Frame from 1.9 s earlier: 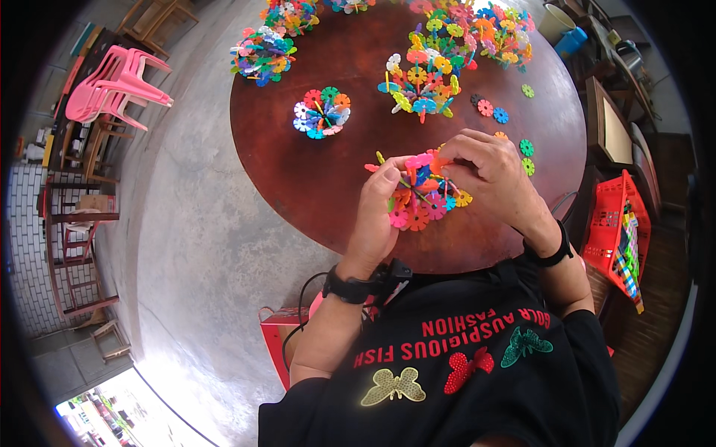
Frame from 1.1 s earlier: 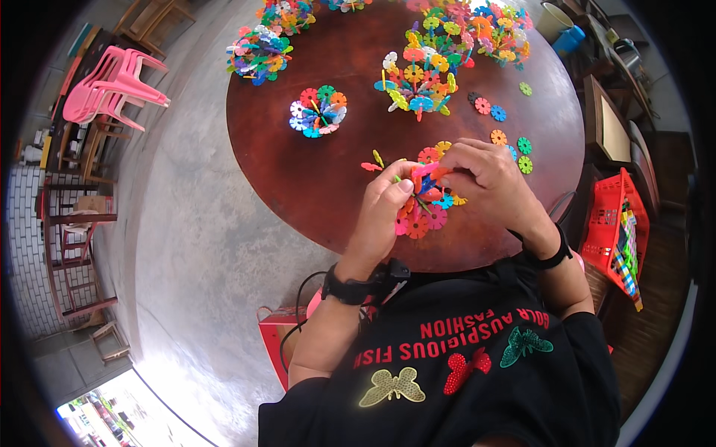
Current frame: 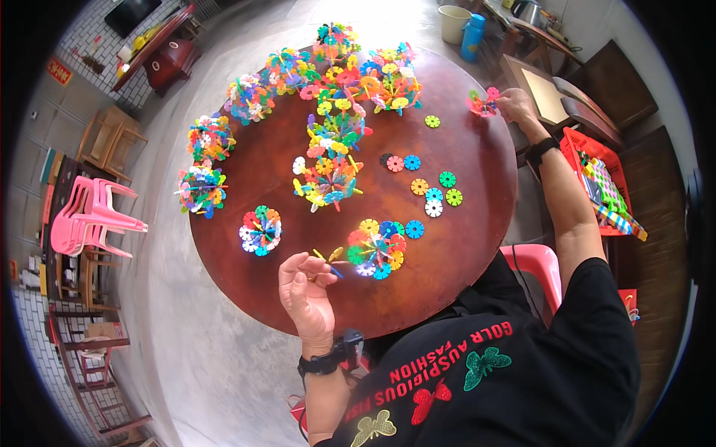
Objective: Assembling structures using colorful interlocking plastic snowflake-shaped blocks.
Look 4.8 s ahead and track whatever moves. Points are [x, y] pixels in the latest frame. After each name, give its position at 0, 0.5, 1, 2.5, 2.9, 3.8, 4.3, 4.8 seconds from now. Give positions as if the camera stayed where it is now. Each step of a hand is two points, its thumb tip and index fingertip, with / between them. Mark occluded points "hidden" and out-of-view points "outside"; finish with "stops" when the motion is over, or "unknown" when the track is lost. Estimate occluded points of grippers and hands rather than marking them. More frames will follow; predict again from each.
multicolored snowflake-block wheel: [376, 248] [376, 248] [376, 248] [420, 207] [363, 283] [369, 280] [368, 283] [381, 301]
green snowflake disc: hidden hidden hidden hidden [352, 260] [357, 261] [357, 264] [381, 280]
purple snowflake disc: hidden hidden hidden hidden [341, 278] [346, 278] [345, 278] [360, 293]
left hand: [301, 270]/[304, 253] [312, 261]/[310, 252] [332, 264]/[314, 248] [337, 258]/[313, 238] [355, 282]/[357, 239] [344, 282]/[368, 241] [352, 283]/[368, 245] [362, 308]/[390, 271]
right hand: [496, 97]/[497, 99] [494, 106]/[490, 105] [447, 129]/[438, 124] [438, 182]/[438, 188] [381, 262]/[399, 254] [381, 255]/[399, 258] [383, 264]/[394, 267] [412, 288]/[418, 283]

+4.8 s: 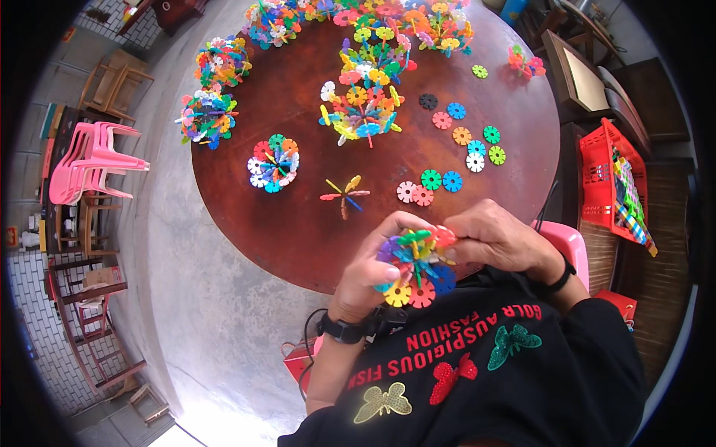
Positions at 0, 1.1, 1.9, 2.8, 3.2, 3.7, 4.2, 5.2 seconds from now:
multicolored snowflake-block wheel: [415, 264] [368, 225] [355, 218] [381, 227] [397, 216] [364, 218] [300, 223] [414, 210]
lime snowflake disc: [479, 72] [479, 72] [421, 89] [402, 121] stops
orange snowflake disc: [461, 135] [422, 135] [375, 148] stops
light blue snowflake disc: [477, 149] [429, 151] [387, 164] stops
green snowflake disc: [491, 134] [438, 137] [407, 141] stops
pink snowflake disc: hidden hidden hidden hidden hidden hidden [448, 200] [436, 142]
green snowflake disc: [414, 237] [350, 203] [330, 200] [368, 201] [401, 183] [377, 193] [304, 195] [405, 185]
purple snowflake disc: [387, 250] [338, 218] [318, 217] [353, 201] [374, 192] [348, 196] [276, 204] [383, 201]
left hand: [392, 270]/[423, 228] [341, 221]/[358, 190] [319, 215]/[345, 186] [340, 209]/[373, 181] [349, 248]/[395, 184] [338, 236]/[375, 191] [280, 249]/[309, 192] [395, 223]/[369, 177]
right hand: [448, 252]/[453, 247] [440, 152]/[435, 124] [433, 106]/[425, 91] [394, 196]/[407, 179] [407, 185]/[426, 198] [390, 199]/[415, 203] [443, 197]/[461, 201] [408, 208]/[399, 178]

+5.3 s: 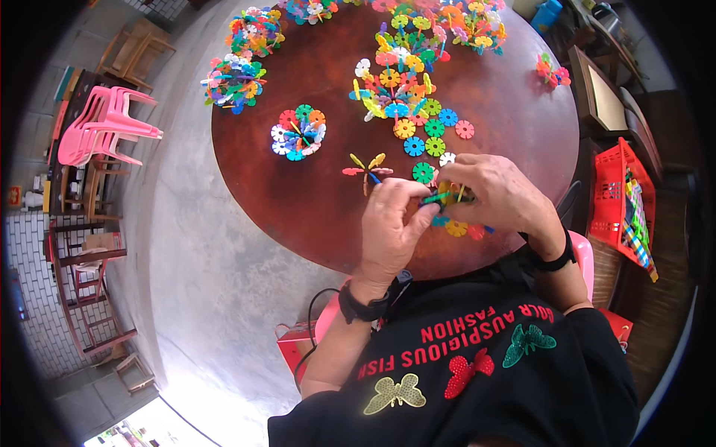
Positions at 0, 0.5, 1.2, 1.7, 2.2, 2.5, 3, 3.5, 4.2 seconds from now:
multicolored snowflake-block wheel: [456, 208] [457, 239] [475, 206] [437, 179] [446, 190] [465, 186] [477, 159] [442, 181] [464, 174]
green snowflake disc: [434, 199] [439, 213] hidden hidden [433, 144] stops
purple snowflake disc: [418, 176] [434, 183] [453, 191] [405, 186] [419, 210] [430, 207] [416, 183] [406, 181] [406, 181]
teal snowflake disc: hidden hidden [453, 211] [425, 200] [445, 213] [458, 211] [462, 186] [421, 200] [413, 187]
yellow snowflake disc: hidden hidden hidden [420, 168] [427, 191] [444, 186] [456, 154] [419, 183] [445, 178]
yellow-green snowflake disc: hidden hidden hidden hidden hidden hidden [466, 144] [428, 172] hidden
white snowflake disc: hidden hidden hidden [444, 162] [446, 185] [459, 171] [482, 146] [443, 172] [461, 171]
dark blue snowflake disc: hidden hidden [503, 219] [466, 176] [472, 193] [498, 187] [507, 155] [472, 180] hidden
left hand: [437, 203]/[417, 182] [445, 212]/[429, 210] [424, 194]/[414, 164] [416, 186]/[414, 189] [441, 203]/[428, 197] [440, 206]/[424, 204] [421, 196]/[413, 180] [442, 204]/[436, 198] [434, 199]/[415, 197]
right hand: [454, 206]/[447, 177] [443, 224]/[445, 210] [468, 196]/[466, 179] [442, 200]/[438, 145] [443, 201]/[432, 166] [482, 171]/[477, 137] [468, 168]/[466, 127] [435, 194]/[429, 156] [461, 184]/[454, 154]

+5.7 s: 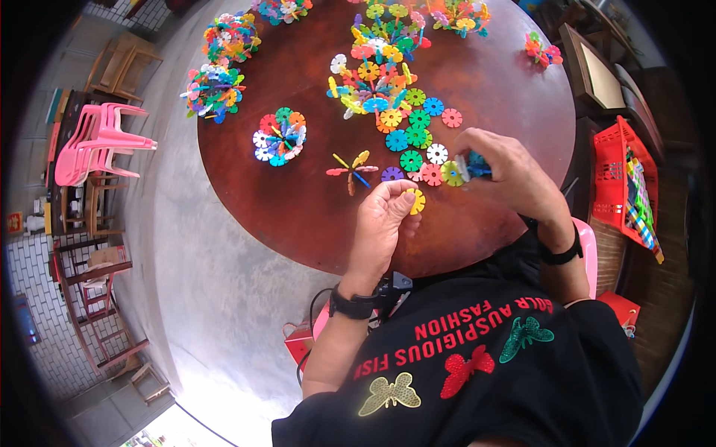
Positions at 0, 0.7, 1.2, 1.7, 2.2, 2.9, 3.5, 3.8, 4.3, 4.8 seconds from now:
multicolored snowflake-block wheel: [468, 168] [437, 189] [500, 137] [436, 181] [416, 202] [582, 119] [420, 191] [411, 210] [412, 201] [465, 153]
yellow-green snowflake disc: [452, 173] [423, 194] [385, 204] [386, 190] [389, 158] stops
white snowflake disc: [462, 168] hidden hidden [421, 176] [410, 186] [395, 200] [411, 154] stops
left hand: [410, 185]/[414, 193] [411, 187]/[417, 186] [385, 185]/[395, 202] [390, 180]/[385, 175] [403, 189]/[409, 186] [394, 190]/[392, 187] [399, 185]/[404, 172] [401, 194]/[407, 186] [395, 194]/[401, 178] [403, 192]/[400, 172]
right hand: [467, 173]/[465, 151] [435, 200]/[428, 173] [500, 138]/[506, 123] [438, 189]/[438, 171] [422, 209]/[415, 182] [562, 127]/[571, 106] [434, 196]/[424, 175] [422, 213]/[409, 192] [427, 208]/[413, 189] [472, 162]/[474, 145]

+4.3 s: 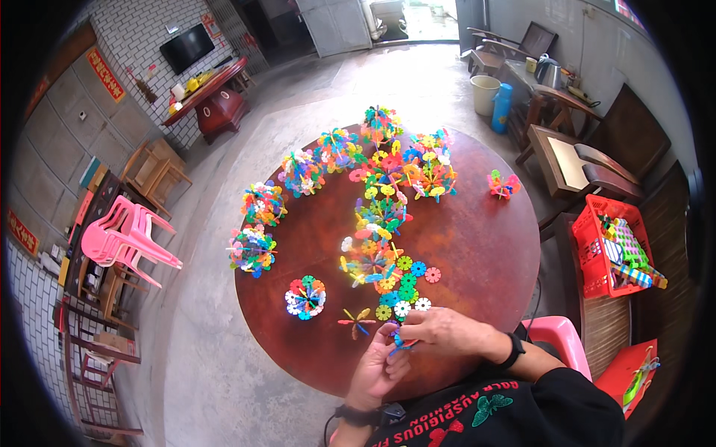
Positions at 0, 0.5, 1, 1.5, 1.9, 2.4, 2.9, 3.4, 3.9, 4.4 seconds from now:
multicolored snowflake-block wheel: [402, 342] [435, 302] [424, 331] [443, 290] [439, 314] [445, 306] [467, 295] [477, 255] [428, 293] [461, 376]
dark blue snowflake disc: [397, 340] [401, 340] [404, 340] [375, 320] [402, 296] stops
light blue snowflake disc: hidden hidden hidden hidden hidden [431, 319] [443, 330] [385, 300] hidden hidden
coral snowflake disc: hidden hidden hidden hidden hidden [428, 298] [455, 287] [465, 252] [420, 298] [441, 388]
golden yellow snowflake disc: hidden hidden hidden hidden hidden [445, 292] [475, 275] [482, 243] [431, 288] [471, 389]
left hand: [390, 338]/[393, 326] [394, 336]/[392, 322] [395, 337]/[388, 340] [373, 324]/[366, 315] [437, 324]/[430, 310] [428, 320]/[424, 311] [416, 337]/[414, 334] [374, 303]/[370, 300] [423, 302]/[416, 294] [411, 383]/[407, 388]
right hand: [413, 345]/[401, 333] [442, 307]/[440, 296] [448, 314]/[441, 299] [444, 296]/[440, 277] [445, 323]/[437, 299] [434, 301]/[430, 296] [475, 272]/[473, 269] [469, 255]/[465, 251] [430, 298]/[428, 286] [470, 365]/[482, 350]

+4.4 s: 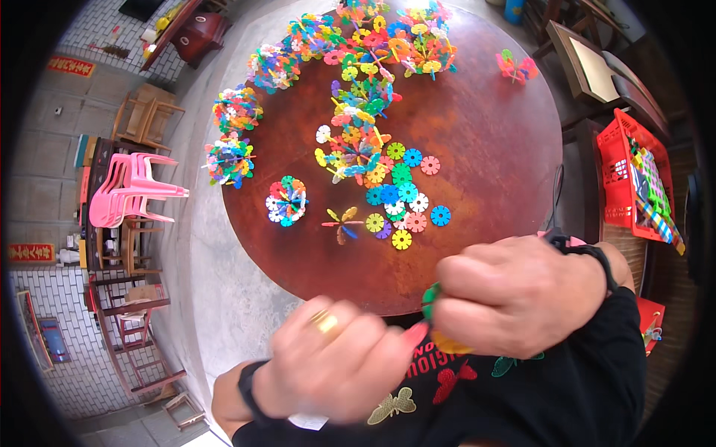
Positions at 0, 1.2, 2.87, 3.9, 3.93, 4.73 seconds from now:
multicolored snowflake-block wheel: [442, 322] hidden [410, 197] [420, 208] [420, 208] [426, 232]
golden yellow snowflake disc: [452, 343] hidden hidden [419, 165] stops
left hand: [378, 323]/[370, 332] [426, 204]/[418, 203] [416, 196]/[408, 184] [416, 210]/[410, 202] [415, 211]/[409, 205] [417, 216]/[424, 227]
right hand: [458, 305]/[473, 289] [431, 213]/[435, 194] [418, 202]/[421, 180] [428, 221]/[419, 190] [428, 221]/[420, 190] [433, 240]/[449, 213]

